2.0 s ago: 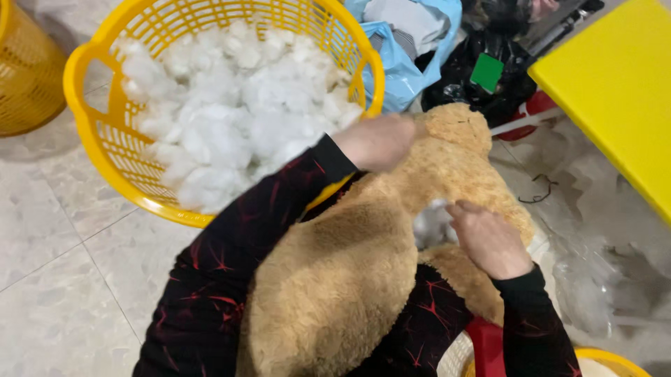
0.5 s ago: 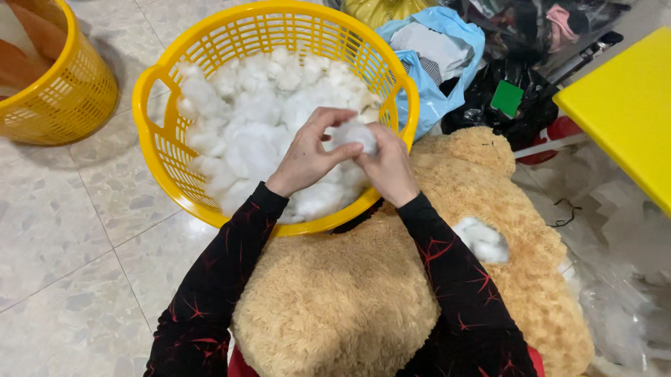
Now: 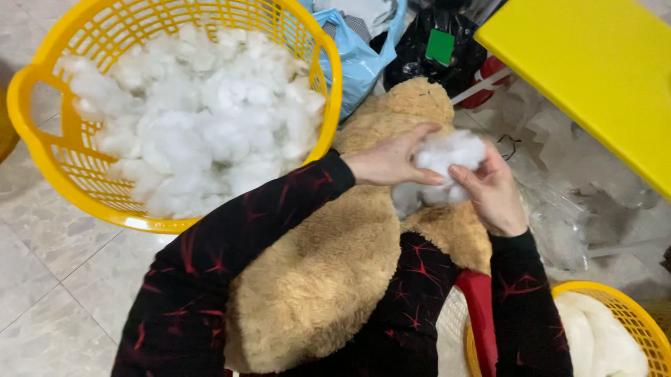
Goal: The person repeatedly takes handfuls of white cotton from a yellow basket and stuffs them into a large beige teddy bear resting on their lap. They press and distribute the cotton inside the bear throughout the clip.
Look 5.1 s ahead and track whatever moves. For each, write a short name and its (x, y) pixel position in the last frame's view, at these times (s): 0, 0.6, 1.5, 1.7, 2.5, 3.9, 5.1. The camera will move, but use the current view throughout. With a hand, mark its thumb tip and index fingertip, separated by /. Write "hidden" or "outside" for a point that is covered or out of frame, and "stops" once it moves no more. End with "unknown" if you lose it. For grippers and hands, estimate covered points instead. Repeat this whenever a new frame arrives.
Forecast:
large beige teddy bear: (375, 204) (386, 194) (356, 190) (356, 190) (356, 190) (356, 190) (376, 198)
handful of white cotton: (449, 159) (429, 184) hidden hidden hidden hidden hidden
handful of white cotton: hidden hidden hidden (283, 94) (409, 155) hidden hidden
handful of white cotton: hidden hidden hidden hidden hidden (233, 106) (423, 183)
left hand: (442, 182)/(441, 126) (411, 205)/(419, 190) (232, 92)/(248, 76) (224, 99)/(234, 73) (386, 140)/(399, 132) (226, 112)/(218, 86) (399, 177)/(421, 167)
right hand: (452, 169)/(455, 147) (418, 234)/(422, 213) (312, 126)/(312, 112) (276, 119)/(277, 112) (426, 154)/(422, 144) (254, 123)/(243, 99) (439, 182)/(431, 172)

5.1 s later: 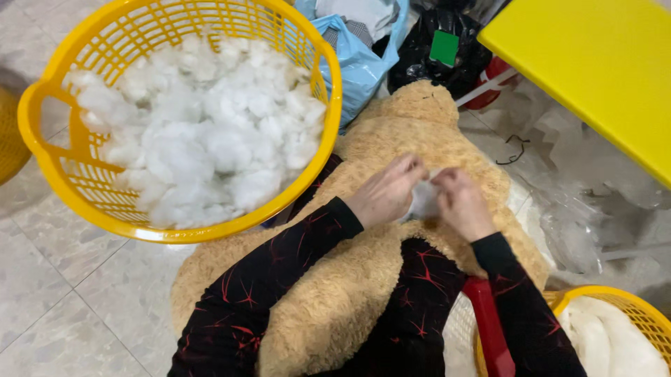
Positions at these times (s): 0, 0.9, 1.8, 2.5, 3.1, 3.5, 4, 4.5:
large beige teddy bear: (377, 209) (361, 199) (358, 202) (379, 205) (373, 202) (361, 206) (348, 206) (348, 206)
handful of white cotton: hidden hidden (328, 114) (441, 194) (415, 185) hidden hidden hidden
handful of white cotton: hidden hidden hidden hidden hidden hidden (286, 111) (362, 120)
left hand: (400, 189)/(422, 178) (302, 141)/(313, 123) (303, 113)/(312, 100) (430, 234)/(438, 215) (399, 206)/(405, 186) (311, 176)/(309, 154) (274, 170)/(261, 159) (319, 150)/(313, 117)
right hand: (442, 192)/(433, 182) (371, 175)/(372, 152) (332, 119)/(324, 108) (455, 207)/(458, 188) (414, 204)/(420, 194) (394, 190)/(407, 185) (292, 126)/(294, 125) (364, 129)/(364, 115)

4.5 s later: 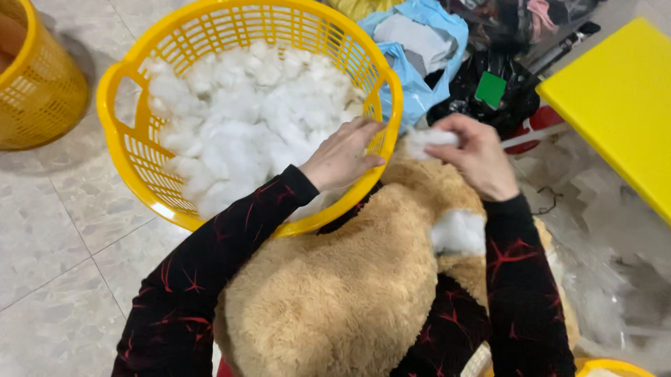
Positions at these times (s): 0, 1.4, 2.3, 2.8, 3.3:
handful of white cotton: (430, 141) (460, 227) hidden hidden hidden
handful of white cotton: hidden hidden hidden (344, 107) (347, 125)
left hand: (382, 164)/(381, 129) (453, 221)/(450, 166) (363, 95)/(368, 89) (336, 117)/(333, 112) (346, 126)/(336, 100)
right hand: (430, 151)/(433, 137) (468, 221)/(499, 171) (466, 200)/(487, 152) (423, 175)/(438, 143) (367, 139)/(378, 108)

